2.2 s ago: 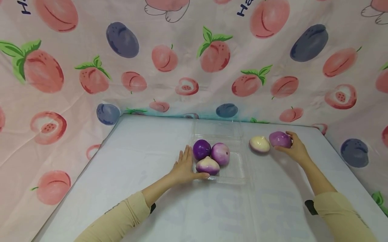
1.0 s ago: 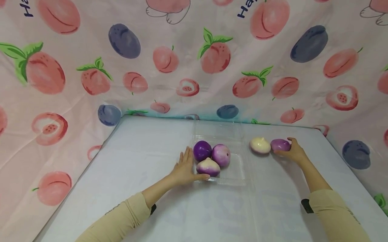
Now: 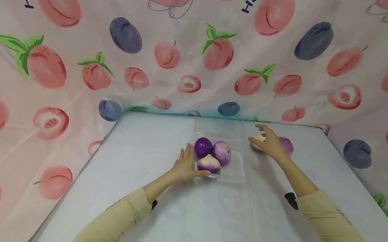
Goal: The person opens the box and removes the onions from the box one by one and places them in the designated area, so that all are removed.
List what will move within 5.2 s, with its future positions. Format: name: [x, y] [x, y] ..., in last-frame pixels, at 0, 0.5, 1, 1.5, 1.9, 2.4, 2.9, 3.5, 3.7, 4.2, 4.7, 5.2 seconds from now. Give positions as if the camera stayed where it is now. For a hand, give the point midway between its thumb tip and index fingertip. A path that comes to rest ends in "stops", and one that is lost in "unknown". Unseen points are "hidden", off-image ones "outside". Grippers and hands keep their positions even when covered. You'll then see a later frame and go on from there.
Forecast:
purple onion with pale underside: [222, 153] [222, 153] [222, 153] [222, 153] [222, 152] [222, 152] [222, 151] [227, 152] [229, 151] [236, 151] [244, 148] [255, 148]
right hand: [253, 132] [231, 137] [224, 141] [220, 143] [219, 146] [219, 147] [220, 146] [224, 145] [227, 146] [237, 146] [244, 144] [255, 141]

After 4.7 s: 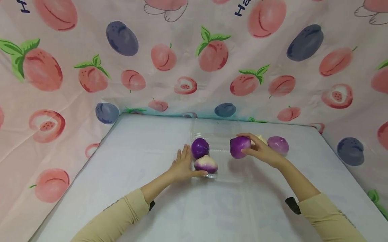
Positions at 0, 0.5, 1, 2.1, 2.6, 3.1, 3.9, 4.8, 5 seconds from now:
purple onion with pale underside: [240, 147] [250, 148] [262, 147] [285, 149] [297, 151] [302, 155] [302, 148] [298, 145] [298, 145]
right hand: [240, 143] [251, 140] [263, 144] [287, 146] [296, 148] [305, 154] [306, 146] [301, 143] [301, 143]

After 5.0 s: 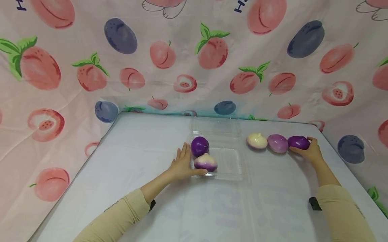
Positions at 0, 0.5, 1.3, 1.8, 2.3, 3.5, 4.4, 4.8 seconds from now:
right hand: [301, 141] [302, 139] [303, 140] [297, 137] [278, 133] [220, 147] [206, 157] [206, 157]

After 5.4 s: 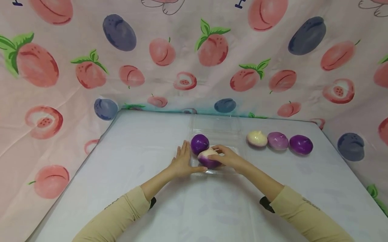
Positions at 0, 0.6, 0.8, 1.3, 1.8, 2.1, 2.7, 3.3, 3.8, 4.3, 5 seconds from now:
cream onion with purple base: [209, 158] [210, 150] [212, 149] [221, 146] [235, 146] [246, 144] [260, 146] [263, 152] [262, 155] stops
right hand: [211, 153] [213, 146] [214, 145] [224, 142] [238, 143] [248, 141] [262, 143] [265, 150] [264, 153] [263, 153] [263, 146]

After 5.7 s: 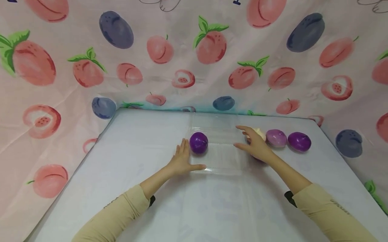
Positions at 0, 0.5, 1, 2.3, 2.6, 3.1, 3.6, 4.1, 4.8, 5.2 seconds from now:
dark purple onion: [198, 143] [198, 143] [198, 143] [198, 143] [199, 143] [205, 146] [215, 148] [234, 153] [259, 150] [269, 148]
right hand: [236, 135] [214, 137] [203, 140] [196, 143] [197, 142] [202, 143] [214, 145] [234, 151] [258, 149] [268, 147]

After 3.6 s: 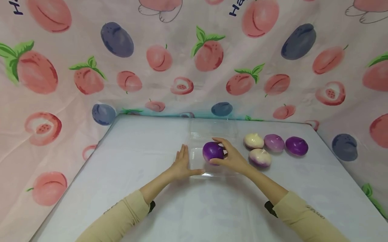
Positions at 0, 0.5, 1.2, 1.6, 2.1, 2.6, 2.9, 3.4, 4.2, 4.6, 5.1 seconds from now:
dark purple onion: [213, 153] [232, 157] [257, 154] [267, 152] [280, 152] [285, 153] [284, 155] [283, 158] stops
right hand: [212, 149] [232, 155] [256, 153] [265, 151] [279, 151] [284, 151] [283, 153] [281, 155] [278, 157] [278, 157] [281, 155]

